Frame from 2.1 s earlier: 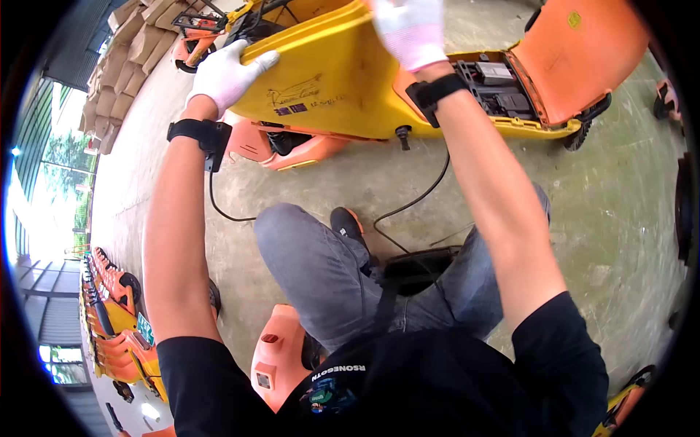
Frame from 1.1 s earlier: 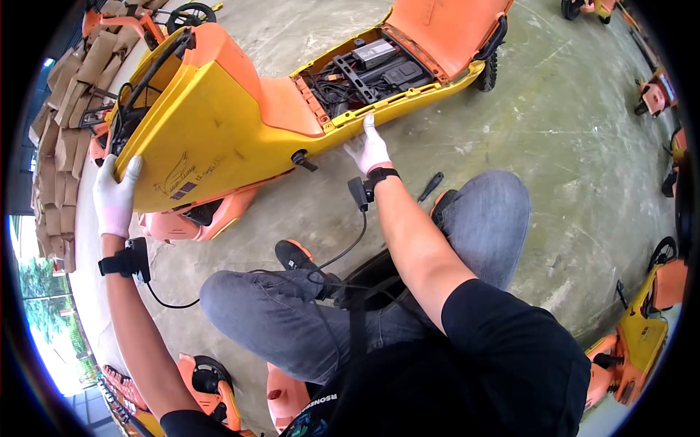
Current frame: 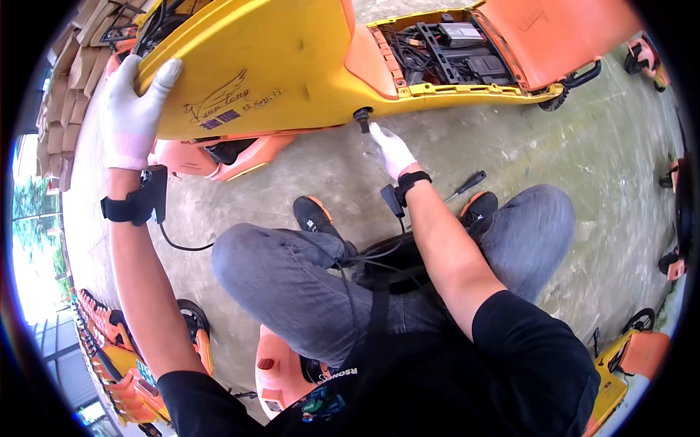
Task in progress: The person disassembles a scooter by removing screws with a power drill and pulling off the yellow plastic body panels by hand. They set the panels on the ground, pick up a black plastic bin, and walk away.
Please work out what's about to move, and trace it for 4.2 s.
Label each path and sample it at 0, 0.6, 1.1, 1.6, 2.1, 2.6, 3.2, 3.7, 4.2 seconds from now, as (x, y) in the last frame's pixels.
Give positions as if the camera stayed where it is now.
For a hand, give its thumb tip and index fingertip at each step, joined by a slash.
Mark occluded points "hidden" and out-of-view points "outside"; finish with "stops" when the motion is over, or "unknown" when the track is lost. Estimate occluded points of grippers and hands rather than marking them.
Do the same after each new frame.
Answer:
yellow plastic scooter body shell: (268, 66) (263, 68) (271, 70) (262, 75) (255, 66) (264, 71) (271, 74) (281, 92) (275, 67)
black pedal crank arm: (363, 120) (368, 120) (383, 116) (379, 107) (383, 107) (382, 108) (384, 108) (380, 106) (375, 103)
left hand: (175, 58)/(148, 78) (178, 59)/(148, 76) (177, 60)/(151, 71) (176, 62)/(157, 62) (171, 64)/(149, 75) (200, 42)/(163, 60) (206, 38)/(170, 56) (225, 13)/(195, 12) (216, 7)/(183, 13)
right hand: (373, 121)/(371, 124) (377, 120)/(376, 122) (387, 112)/(401, 107) (383, 103)/(401, 92) (388, 104)/(405, 92) (389, 100)/(369, 117) (365, 111)/(358, 113) (363, 103)/(357, 111) (385, 119)/(374, 114)

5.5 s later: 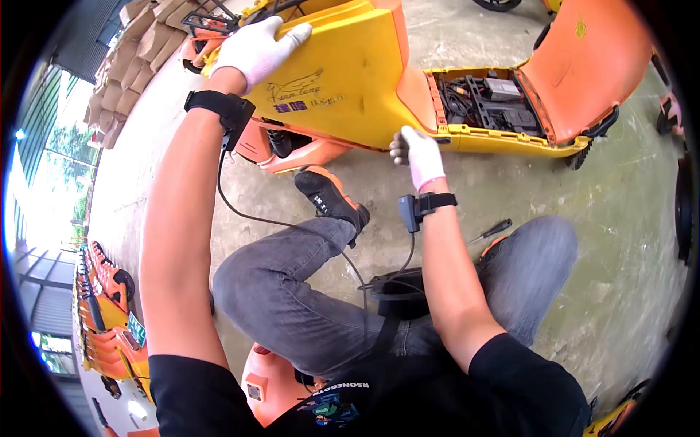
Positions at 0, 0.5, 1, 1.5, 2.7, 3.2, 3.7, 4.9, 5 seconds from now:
yellow plastic scooter body shell: (334, 76) (325, 76) (329, 87) (320, 88) hidden hidden (329, 98) (315, 74) (307, 71)
black pedal crank arm: (435, 140) (408, 151) stops
left hand: (308, 30)/(277, 29) (246, 96)/(272, 110) (279, 113)/(315, 122) (279, 127)/(307, 124) unknown
right hand: (409, 125)/(401, 134) (406, 15)/(417, 6) (287, 31)/(306, 18) (287, 23)/(307, 18) unknown

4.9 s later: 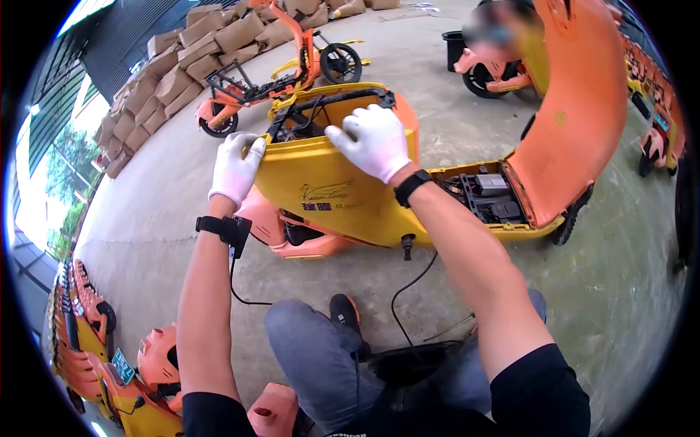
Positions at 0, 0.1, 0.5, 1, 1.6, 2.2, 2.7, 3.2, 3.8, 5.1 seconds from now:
yellow plastic scooter body shell: (339, 180) (333, 177) (325, 180) (359, 172) (333, 149) (373, 166) (395, 191) (354, 186) (326, 152) (328, 141)
left hand: (259, 138)/(254, 135) (258, 140)/(254, 133) (249, 133)/(255, 144) (269, 123)/(277, 121) (268, 139)/(278, 132) (281, 142)/(283, 133) (280, 140)/(285, 132) (278, 138)/(284, 125) (285, 124)/(301, 114) (288, 120)/(302, 111)
right hand: (333, 129)/(353, 133) (335, 126)/(358, 132) (343, 132)/(356, 133) (411, 99)/(407, 98) (385, 110)/(398, 108) (395, 147)/(402, 167) (429, 193)/(428, 201) (400, 173)/(406, 186) (399, 166)/(411, 180) (354, 154)/(361, 175)

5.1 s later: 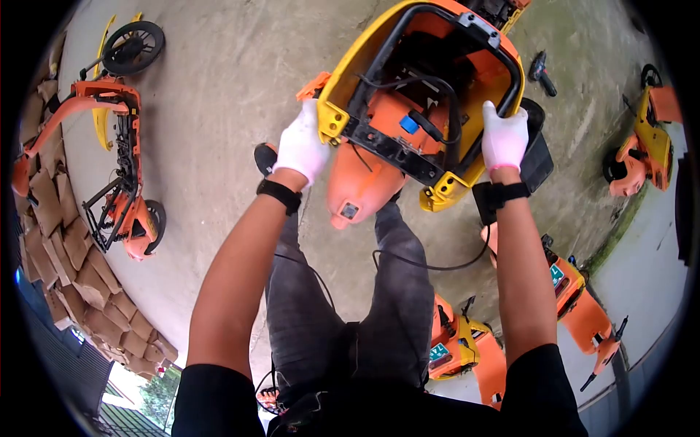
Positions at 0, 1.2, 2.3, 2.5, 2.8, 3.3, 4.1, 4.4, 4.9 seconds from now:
yellow plastic scooter body shell: (421, 98) (389, 72) (390, 70) (413, 83) (408, 74) (413, 85) (408, 70) (392, 67) (387, 59)
left hand: (322, 129)/(316, 103) (321, 80)/(329, 59) (334, 113)/(341, 134) (352, 125)/(368, 141) (350, 112)/(373, 128) (354, 112)/(373, 131) (352, 91)/(371, 126) (341, 86)/(362, 118) (335, 83)/(353, 103)
right hand: (489, 99)/(505, 109) (402, 94)/(403, 104) (401, 98)/(405, 102) (403, 102)/(404, 110) (399, 101)/(401, 108) (400, 100)/(401, 109) (431, 112)/(415, 106) (412, 109)/(415, 119) (392, 102)/(394, 109)

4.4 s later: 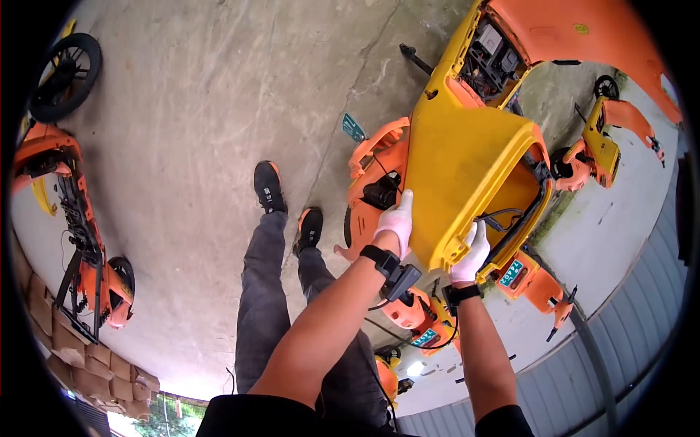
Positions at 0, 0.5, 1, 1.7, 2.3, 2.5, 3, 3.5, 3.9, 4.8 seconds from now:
yellow plastic scooter body shell: (459, 175) (459, 168) (457, 157) (472, 157) (441, 146) (442, 147) (456, 146) (447, 175) (451, 164) (470, 117)
left hand: (407, 184)/(415, 206) (398, 178)/(406, 192) (396, 178)/(398, 192) (409, 187)/(414, 199) (411, 184)/(410, 196) (399, 189)/(387, 195) (416, 88)/(402, 102) (418, 98)/(422, 118) (416, 96)/(422, 120) (419, 74)/(415, 98)
right hand: (473, 219)/(466, 217) (467, 221)/(464, 223) (465, 223)/(463, 228) (433, 264)/(432, 251) (400, 181)/(408, 167) (407, 176)/(414, 162) (413, 172)/(413, 159) (415, 177)/(410, 166) (406, 171)/(396, 168) (423, 156)/(410, 151)

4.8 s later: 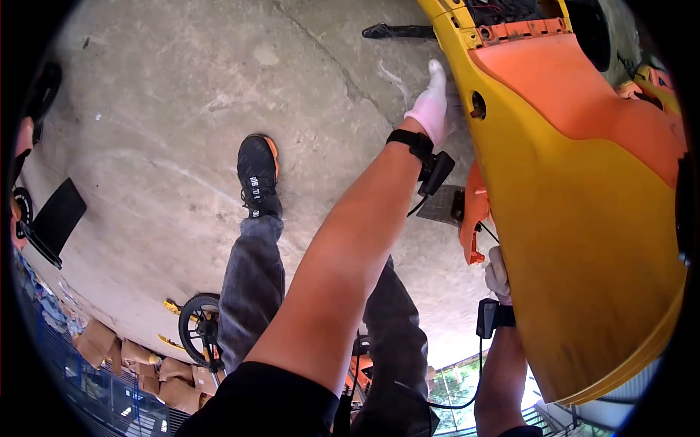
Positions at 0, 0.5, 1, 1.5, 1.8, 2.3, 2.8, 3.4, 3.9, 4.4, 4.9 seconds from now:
yellow plastic scooter body shell: (580, 229) (581, 235) (599, 230) (618, 238) (610, 259) hidden hidden hidden (647, 318) hidden hidden
left hand: (434, 59)/(463, 78) (459, 87)/(454, 94) (470, 93)/(472, 108) (463, 76)/(475, 102) (488, 85)/(487, 104) unknown
right hand: (538, 251)/(518, 266) (541, 246)/(524, 262) (549, 268)/(527, 249) (589, 413)/(596, 402) (607, 378)/(617, 371) (609, 327)/(599, 321) (606, 318)/(596, 320) (609, 318)/(597, 312) (610, 319)/(600, 312) (613, 329)/(603, 316) (602, 318)/(596, 315)

